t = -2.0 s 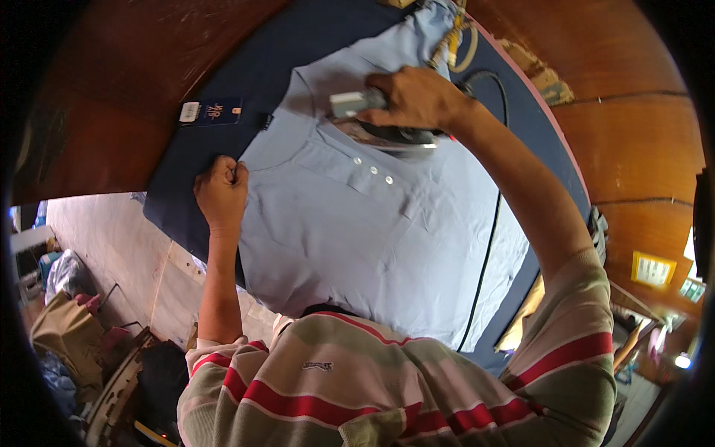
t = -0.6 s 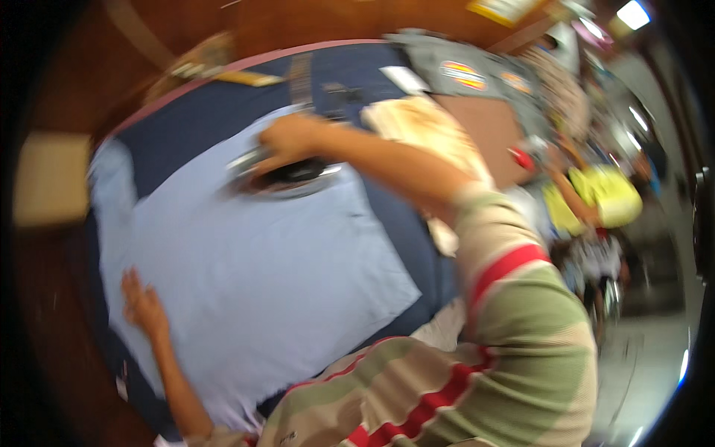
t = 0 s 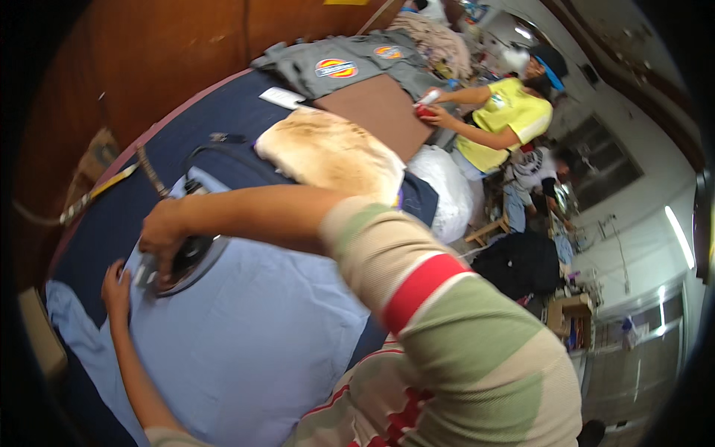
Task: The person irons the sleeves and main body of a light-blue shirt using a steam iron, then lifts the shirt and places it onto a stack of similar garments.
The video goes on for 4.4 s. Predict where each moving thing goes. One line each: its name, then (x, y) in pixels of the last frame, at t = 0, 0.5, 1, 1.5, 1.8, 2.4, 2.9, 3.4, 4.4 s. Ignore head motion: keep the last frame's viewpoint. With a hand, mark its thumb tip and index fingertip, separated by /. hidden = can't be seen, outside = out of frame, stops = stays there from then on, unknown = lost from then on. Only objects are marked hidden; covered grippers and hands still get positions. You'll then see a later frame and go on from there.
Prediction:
steam iron: (185, 255) (167, 242) (124, 288) (166, 291) (223, 178) (164, 219) (228, 183) (165, 364) (123, 313)
light-blue shirt: (240, 335) (220, 343) (210, 355) (209, 344) (209, 344) (209, 344) (209, 344) (221, 365) (202, 389)
left hand: (125, 273)/(118, 263) (120, 277)/(117, 278) (100, 328)/(101, 338) (128, 332)/(108, 322) (130, 329)/(108, 319) (126, 336)/(102, 329) (124, 334)/(101, 326) (129, 435)/(125, 439) (110, 405)/(112, 412)
right hand: (160, 278)/(153, 248) (132, 245)/(145, 214) (98, 304)/(100, 273) (139, 301)/(143, 268) (184, 163)/(200, 147) (134, 226)/(142, 199) (201, 176)/(208, 156) (158, 386)/(142, 358) (95, 329)/(88, 296)

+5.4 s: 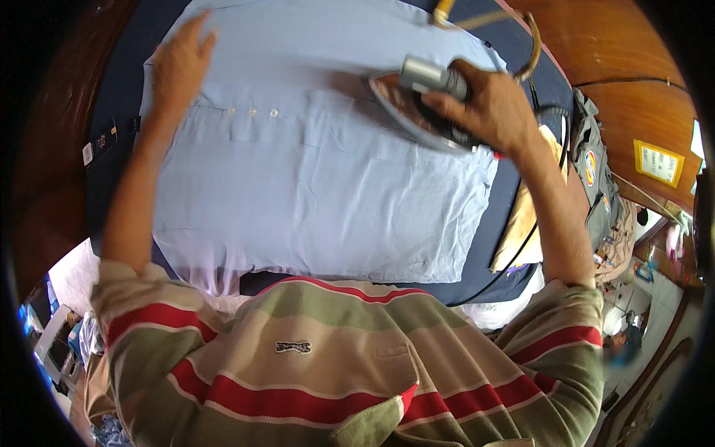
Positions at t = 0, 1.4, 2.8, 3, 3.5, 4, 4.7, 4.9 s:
steam iron: (433, 112) (370, 153) (320, 165) (337, 213) (489, 228) (391, 207) (228, 215) (272, 257)
light-blue shirt: (313, 140) (303, 156) (306, 155) (316, 147) (340, 148) (316, 146) (291, 207) (282, 197)
left hand: (216, 39)/(212, 18) (196, 94)/(183, 98) (186, 91)/(177, 93) (186, 90)/(177, 90) (184, 88)/(175, 90) (184, 89)/(175, 87) (166, 227)/(161, 232) (162, 225)/(159, 227)
right hand: (421, 99)/(447, 80) (360, 137)/(379, 113) (305, 168)/(318, 131) (324, 242)/(320, 204) (498, 210)/(509, 197) (390, 208)/(405, 178) (186, 214)/(195, 175) (247, 261)/(254, 220)

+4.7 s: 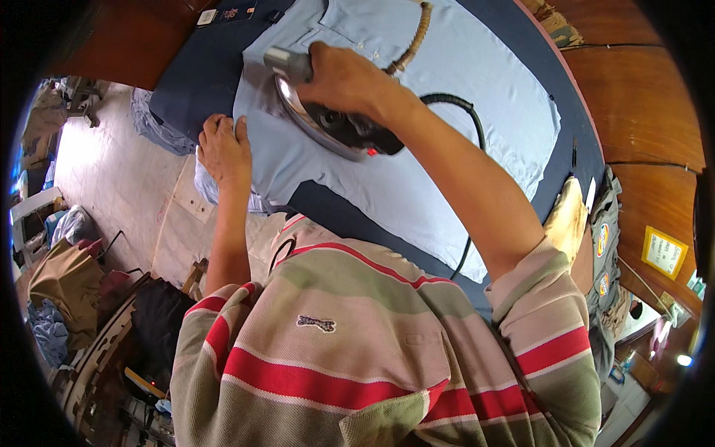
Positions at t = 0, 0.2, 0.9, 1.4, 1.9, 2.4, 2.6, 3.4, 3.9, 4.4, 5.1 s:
steam iron: (333, 115) (355, 166) (298, 92) (304, 112) (290, 93) (287, 107) (356, 142) (435, 208) (460, 198) (462, 221) (382, 229)
light-blue shirt: (397, 129) (393, 119) (383, 123) (368, 105) (382, 95) (384, 111) (388, 111) (420, 141) stops
left hand: (241, 117)/(229, 121) (237, 114)/(229, 117) (241, 114)/(237, 120) (233, 86)/(232, 82) (244, 52)/(244, 53) (225, 121)/(220, 117) (258, 138)/(252, 128) (334, 167)/(326, 136) (428, 278)/(444, 255) (413, 276)/(426, 261) (290, 179)/(298, 172)
right hand: (302, 91)/(320, 72) (336, 155)/(354, 129) (259, 66)/(285, 42) (285, 95)/(297, 66) (262, 68)/(290, 53) (259, 87)/(275, 62) (334, 129)/(348, 102) (423, 200)/(431, 173) (457, 176)/(464, 148) (457, 211)/(460, 181) (365, 216)/(375, 185)

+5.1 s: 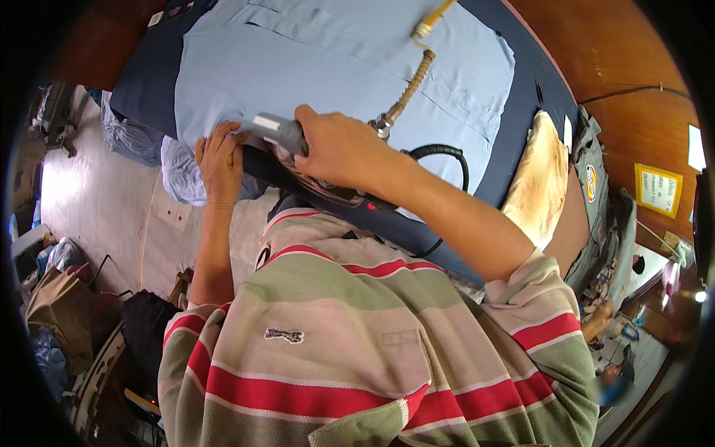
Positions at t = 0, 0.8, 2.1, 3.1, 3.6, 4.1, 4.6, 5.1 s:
steam iron: (322, 168) (464, 178) (492, 187) outside outside (235, 22) (212, 55) (261, 27)
light-blue shirt: (352, 78) (352, 78) (352, 78) (303, 60) (299, 54) (305, 55) stops
left hand: (236, 145)/(243, 137) (388, 186)/(392, 145) (278, 113)/(257, 84) (203, 42)/(198, 47) (195, 44)/(190, 52) (194, 53)/(186, 61) (188, 93)/(182, 95) (208, 65)/(202, 41)
right hand: (300, 153)/(309, 123) (474, 156)/(487, 146) (504, 169)/(513, 156) outside outside (225, 17)/outside (203, 49)/(230, 31) (249, 12)/(279, 9)

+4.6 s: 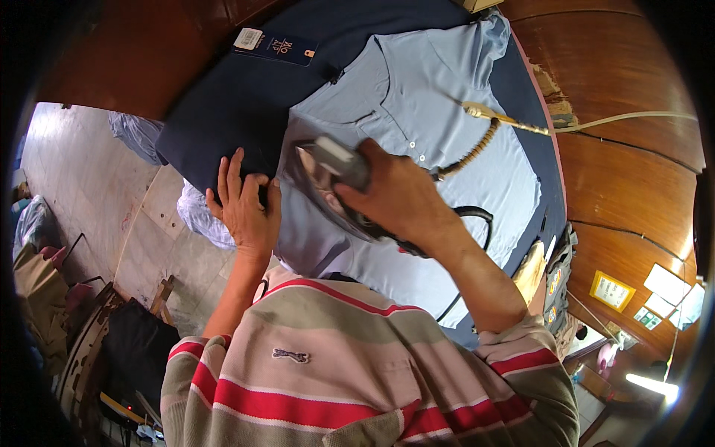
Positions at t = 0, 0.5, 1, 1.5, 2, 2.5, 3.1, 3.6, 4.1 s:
steam iron: (349, 190) (400, 170) (462, 133) (421, 91) (393, 110) (366, 110) (478, 126) (467, 165) (447, 119)
left hand: (274, 180)/(266, 179) (302, 150)/(302, 114) (292, 128)/(277, 98) (355, 135)/(353, 115) (354, 159)/(358, 149) (286, 133)/(278, 121) (375, 101)/(388, 95) (371, 80)/(378, 73) (367, 40)/(365, 36)
right hand: (343, 182)/(369, 159) (396, 146)/(417, 147) (461, 103)/(473, 100) (413, 62)/(423, 51) (400, 118)/(386, 87) (353, 122)/(345, 90) (482, 107)/(487, 96) (479, 147)/(481, 128) (453, 114)/(448, 89)

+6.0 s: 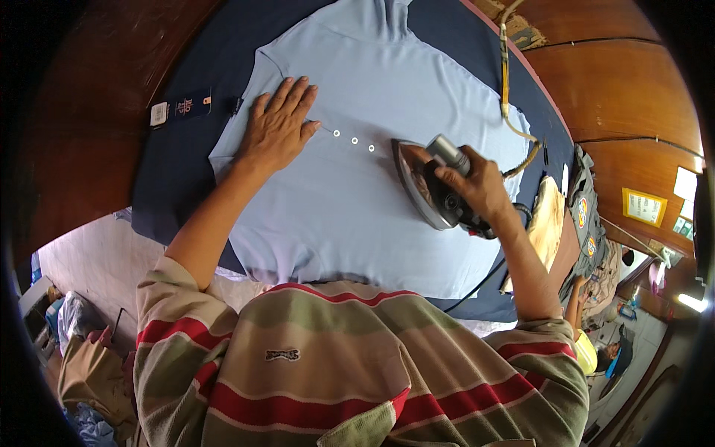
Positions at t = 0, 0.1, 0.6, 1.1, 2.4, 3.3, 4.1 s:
steam iron: (438, 188) (452, 151) (337, 99) (303, 124) (271, 153) (397, 198) (415, 209)
left hand: (316, 120)/(312, 87) (321, 125)/(319, 89) (420, 190)/(430, 164) (420, 193)/(427, 165) (396, 236)/(411, 226) (307, 116)/(311, 84) (325, 118)/(324, 81)
right hand: (442, 156)/(457, 149) (446, 130)/(461, 121) (319, 91)/(330, 66) (301, 134)/(281, 115) (260, 170)/(245, 146) (394, 183)/(407, 171) (417, 179)/(427, 176)

